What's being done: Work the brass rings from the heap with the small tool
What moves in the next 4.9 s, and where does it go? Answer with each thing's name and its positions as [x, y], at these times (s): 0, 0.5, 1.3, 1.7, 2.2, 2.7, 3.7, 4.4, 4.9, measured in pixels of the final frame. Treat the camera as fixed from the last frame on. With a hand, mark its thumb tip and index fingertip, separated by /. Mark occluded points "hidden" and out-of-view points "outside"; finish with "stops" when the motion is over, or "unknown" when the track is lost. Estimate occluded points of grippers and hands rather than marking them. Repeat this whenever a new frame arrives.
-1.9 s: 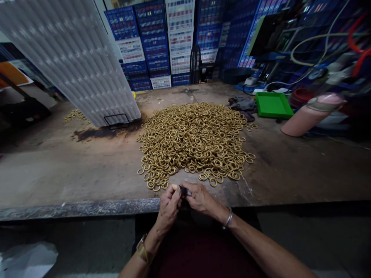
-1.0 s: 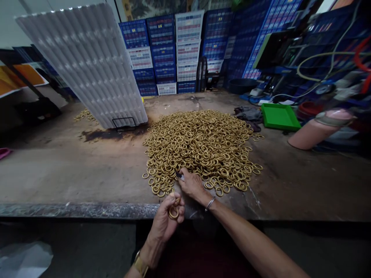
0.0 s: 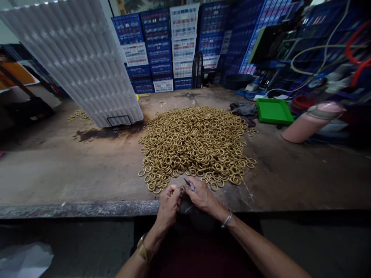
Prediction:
small dark-tipped hand tool: [190, 185] [192, 185] [188, 192] [185, 182] [174, 176] [198, 180] [197, 181] [188, 192] [180, 174]
bunch of brass rings: hidden hidden hidden hidden [169, 207] [178, 201] hidden hidden [173, 206]
left hand: [182, 186]/[180, 196] [184, 189]/[184, 195] [181, 187]/[182, 195] [181, 194]/[182, 203] [169, 193]/[173, 193] [180, 185]/[180, 183] [186, 190]/[187, 197] [185, 192]/[185, 200] [175, 191]/[177, 194]
right hand: [186, 186]/[187, 189] [185, 185]/[187, 191] [187, 195]/[186, 199] [189, 187]/[185, 185] [178, 178]/[177, 176] [188, 184]/[190, 186] [189, 185]/[189, 188] [191, 194]/[188, 196] [184, 178]/[182, 175]

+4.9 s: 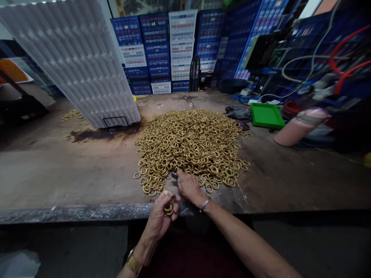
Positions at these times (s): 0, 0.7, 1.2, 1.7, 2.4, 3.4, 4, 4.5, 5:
small dark-tipped hand tool: [176, 176] [191, 181] [190, 187] [189, 184] [183, 194] [181, 172] [179, 174] [185, 185] [185, 185]
bunch of brass rings: [168, 208] [172, 204] [169, 197] hidden hidden [166, 205] [164, 205] hidden hidden
brass ring: hidden [180, 185] [179, 190] [180, 191] [178, 193] hidden hidden hidden hidden
left hand: [171, 194]/[173, 196] [175, 188]/[177, 186] [178, 192]/[177, 196] [181, 191]/[180, 198] [179, 191]/[178, 199] [167, 192]/[168, 195] [168, 192]/[167, 194] [174, 187]/[175, 190] [175, 191]/[174, 196]
right hand: [179, 180]/[178, 177] [181, 184]/[183, 186] [181, 188]/[182, 188] [182, 187]/[182, 191] [186, 197]/[183, 198] [182, 174]/[179, 172] [179, 176]/[176, 176] [177, 186]/[176, 189] [178, 188]/[177, 191]

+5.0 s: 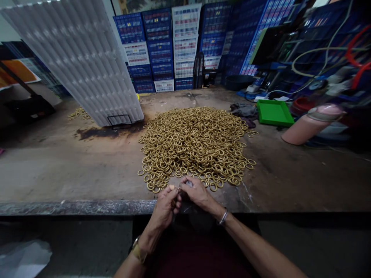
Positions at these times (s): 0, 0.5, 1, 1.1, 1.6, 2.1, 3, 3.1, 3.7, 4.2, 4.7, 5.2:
small dark-tipped hand tool: [189, 183] [184, 191] [187, 175] [185, 171] [186, 172] [186, 185] [192, 182] [190, 186] [188, 180] [185, 174] [194, 188] [193, 190]
left hand: [179, 188]/[177, 194] [179, 188]/[178, 193] [177, 190]/[179, 196] [177, 189]/[178, 195] [172, 189]/[174, 188] [179, 185]/[179, 185] [181, 187]/[182, 193] [181, 187]/[181, 192] [180, 191]/[181, 196] [176, 190]/[175, 195] [181, 192]/[177, 189] [183, 190]/[183, 194]
right hand: [182, 185]/[181, 188] [185, 195]/[184, 198] [188, 177]/[186, 175] [186, 174]/[187, 171] [185, 175]/[183, 172] [184, 187]/[183, 188] [186, 183]/[186, 187] [187, 187]/[185, 191] [191, 184]/[186, 180] [188, 177]/[186, 175] [189, 189]/[186, 187] [189, 191]/[185, 188]

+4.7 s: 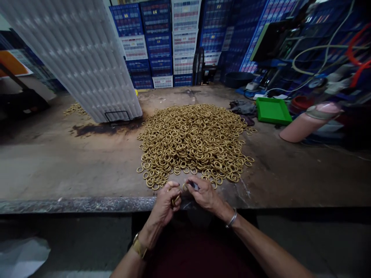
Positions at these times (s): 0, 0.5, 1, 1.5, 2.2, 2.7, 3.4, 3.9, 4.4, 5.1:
small dark-tipped hand tool: [194, 185] [192, 187] [190, 189] [193, 184] [197, 182] [190, 193] [182, 168] [197, 168] [200, 178] [199, 180]
bunch of brass rings: [173, 201] [180, 201] [180, 201] [183, 199] [183, 201] [183, 202] hidden hidden hidden hidden
left hand: [181, 189]/[176, 186] [183, 187]/[182, 191] [184, 187]/[183, 192] [186, 188]/[186, 193] [185, 188]/[183, 195] [185, 191]/[182, 199] unknown
right hand: [188, 185]/[186, 184] [188, 188]/[184, 185] [186, 188]/[184, 188] [186, 184]/[188, 189] [190, 184]/[190, 189] [191, 194]/[188, 196] [186, 172]/[183, 169] [187, 171]/[189, 172] [192, 185]/[192, 185] [191, 182]/[191, 187]

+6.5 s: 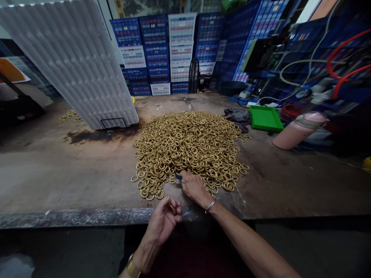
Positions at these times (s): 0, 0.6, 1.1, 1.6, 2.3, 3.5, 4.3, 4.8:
small dark-tipped hand tool: [180, 178] [193, 183] [192, 191] [193, 184] [189, 192] [173, 176] [190, 180] [187, 182]
brass ring: [172, 207] hidden hidden hidden hidden [163, 213] hidden hidden
brass ring: hidden [182, 194] [181, 193] [184, 193] [184, 190] [167, 204] hidden hidden
left hand: [171, 196]/[174, 205] [179, 192]/[178, 200] [179, 190]/[179, 195] [184, 191]/[183, 195] [184, 190]/[183, 196] [165, 195]/[167, 197] [176, 188]/[178, 193] [177, 188]/[178, 197]
right hand: [183, 180]/[182, 179] [183, 190]/[188, 192] [183, 190]/[182, 193] [184, 187]/[185, 190] [186, 192]/[186, 197] [176, 180]/[174, 178] [180, 183]/[179, 184] [180, 185]/[180, 191]

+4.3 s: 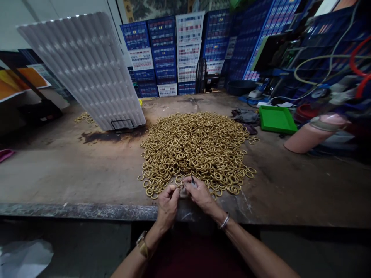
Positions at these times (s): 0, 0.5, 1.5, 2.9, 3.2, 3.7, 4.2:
small dark-tipped hand tool: [194, 181] [191, 183] [184, 180] [188, 184] [187, 184] [183, 192] [181, 182]
brass ring: [181, 187] [181, 190] [177, 194] hidden hidden hidden hidden
left hand: [180, 189]/[181, 194] [180, 189]/[181, 197] [175, 193]/[177, 200] [177, 186]/[177, 192] [180, 188]/[180, 197] [178, 187]/[179, 195] [176, 192]/[177, 199]
right hand: [184, 184]/[183, 184] [184, 186]/[183, 191] [184, 183]/[183, 181] [179, 187]/[178, 189] [180, 187]/[181, 191] [184, 195]/[182, 198] [182, 185]/[178, 180]

